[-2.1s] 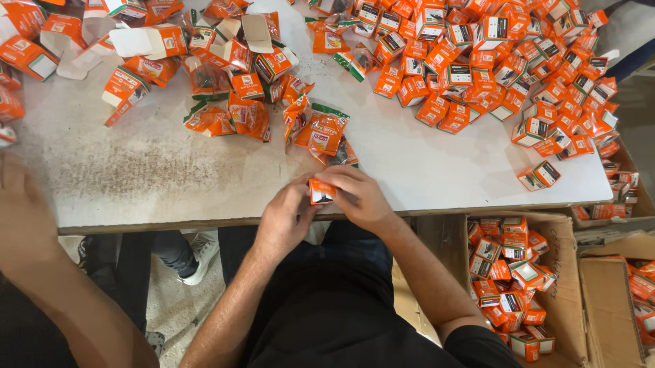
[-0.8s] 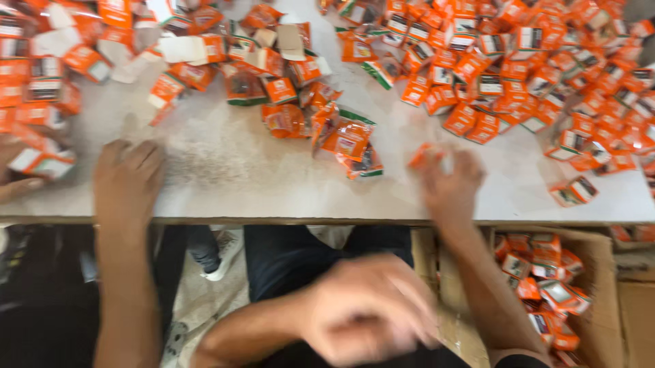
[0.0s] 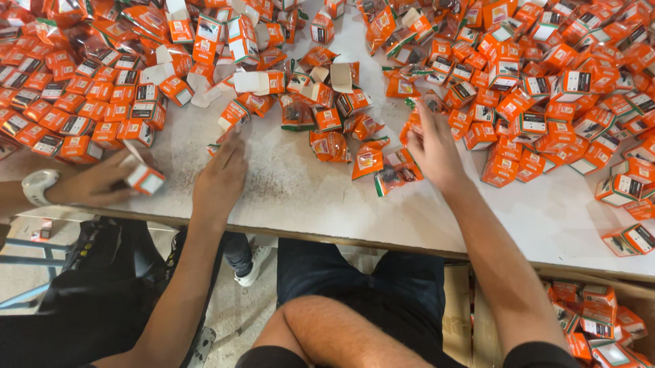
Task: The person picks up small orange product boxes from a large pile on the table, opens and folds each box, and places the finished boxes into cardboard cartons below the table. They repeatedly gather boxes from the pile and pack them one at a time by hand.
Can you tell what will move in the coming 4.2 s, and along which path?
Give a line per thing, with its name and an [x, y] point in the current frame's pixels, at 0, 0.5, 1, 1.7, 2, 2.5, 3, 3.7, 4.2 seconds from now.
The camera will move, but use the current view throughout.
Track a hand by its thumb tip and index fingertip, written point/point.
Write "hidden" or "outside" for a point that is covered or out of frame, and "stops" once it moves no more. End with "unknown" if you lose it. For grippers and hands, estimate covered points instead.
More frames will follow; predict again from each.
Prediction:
small orange product box: [343, 77] [343, 77] [340, 74] [373, 188] [373, 220] [369, 213] [371, 213] [373, 212] [376, 213]
orange plastic packet with part: [414, 125] [381, 220] [397, 221] [392, 235] [393, 231] [392, 212] [401, 212] [374, 216] hidden
left hand: [198, 159]/[217, 135] [205, 155]/[206, 140] [314, 93]/[330, 79] [379, 197]/[369, 191] [354, 235]/[367, 214] [370, 233]/[358, 214] [367, 230]/[367, 195] [370, 233]/[366, 205] [367, 233]/[374, 212]
right hand: [410, 140]/[412, 113] [377, 228]/[382, 206] [398, 223]/[390, 205] [373, 231]/[379, 208] [378, 224]/[382, 212] [383, 209]/[391, 198] [394, 228]/[405, 206] [374, 216]/[376, 205] [376, 233]/[385, 205]

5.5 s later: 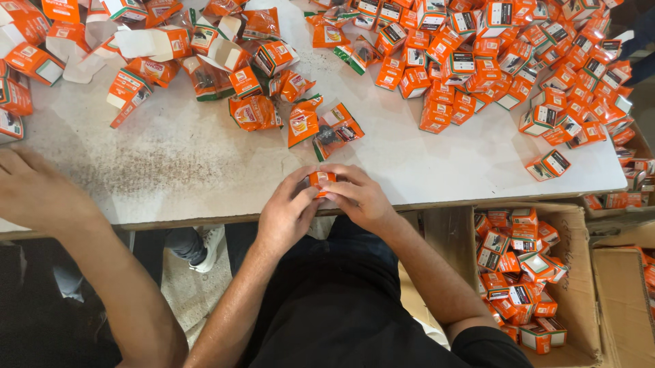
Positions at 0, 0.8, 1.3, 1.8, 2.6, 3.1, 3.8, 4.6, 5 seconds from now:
small orange product box: [322, 184] [376, 136] [411, 104] stops
small orange product box: [245, 82] [245, 82] [239, 32] [325, 158] [319, 175] [319, 172] [317, 173] stops
orange plastic packet with part: [337, 130] [337, 130] [334, 131] [367, 175] [348, 173] [365, 179] [319, 179] [322, 178] hidden
left hand: [319, 203]/[318, 189] [246, 94]/[233, 78] [261, 56]/[235, 32] [331, 175]/[318, 142] [309, 198]/[300, 189] [315, 193]/[310, 159] [315, 196]/[310, 165] [316, 195]/[315, 177] [318, 198]/[314, 183]
right hand: [328, 196]/[321, 184] [353, 147]/[352, 128] [327, 147]/[331, 131] [352, 168]/[357, 169] [336, 167]/[340, 159] [350, 188]/[364, 164] [331, 188]/[322, 169] [321, 192]/[327, 166] [323, 185]/[325, 165]

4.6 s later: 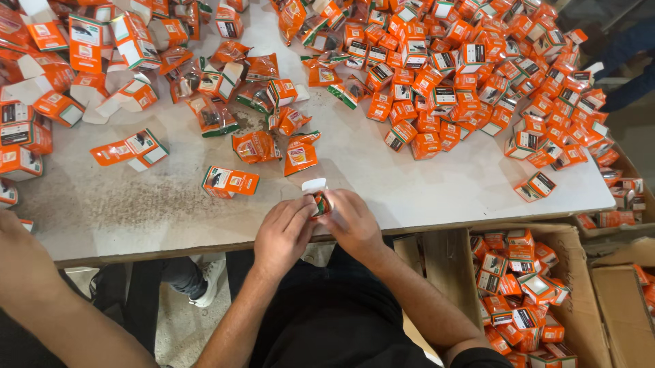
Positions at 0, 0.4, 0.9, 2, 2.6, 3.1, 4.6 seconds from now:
small orange product box: [317, 201] [317, 205] [317, 211] [372, 114] stops
small orange product box: [229, 183] [229, 183] [229, 183] [240, 178] [282, 193] [300, 192] [307, 195]
orange plastic packet with part: [301, 154] [301, 154] [301, 154] [299, 155] [341, 217] [340, 203] [350, 196]
left hand: [315, 221]/[313, 203] [316, 224]/[312, 210] [314, 225]/[300, 206] [242, 192]/[235, 168] [287, 200]/[279, 179] [297, 197]/[296, 178] [315, 214]/[298, 180]
right hand: [320, 219]/[324, 194] [321, 212]/[323, 192] [323, 226]/[316, 204] [307, 161]/[307, 140] [335, 218]/[336, 203] [329, 202]/[332, 198] [344, 209]/[347, 183]

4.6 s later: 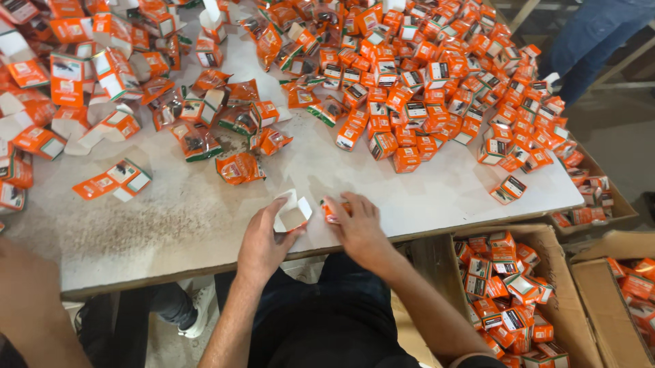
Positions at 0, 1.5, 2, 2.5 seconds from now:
orange plastic packet with part: [335, 211] [298, 214] hidden hidden
left hand: [302, 231]/[283, 199] [297, 235]/[293, 216] [295, 234]/[293, 222] [295, 237]/[281, 224]
right hand: [330, 224]/[331, 198] [304, 227]/[301, 206] [302, 229]/[297, 210] [303, 239]/[296, 218]

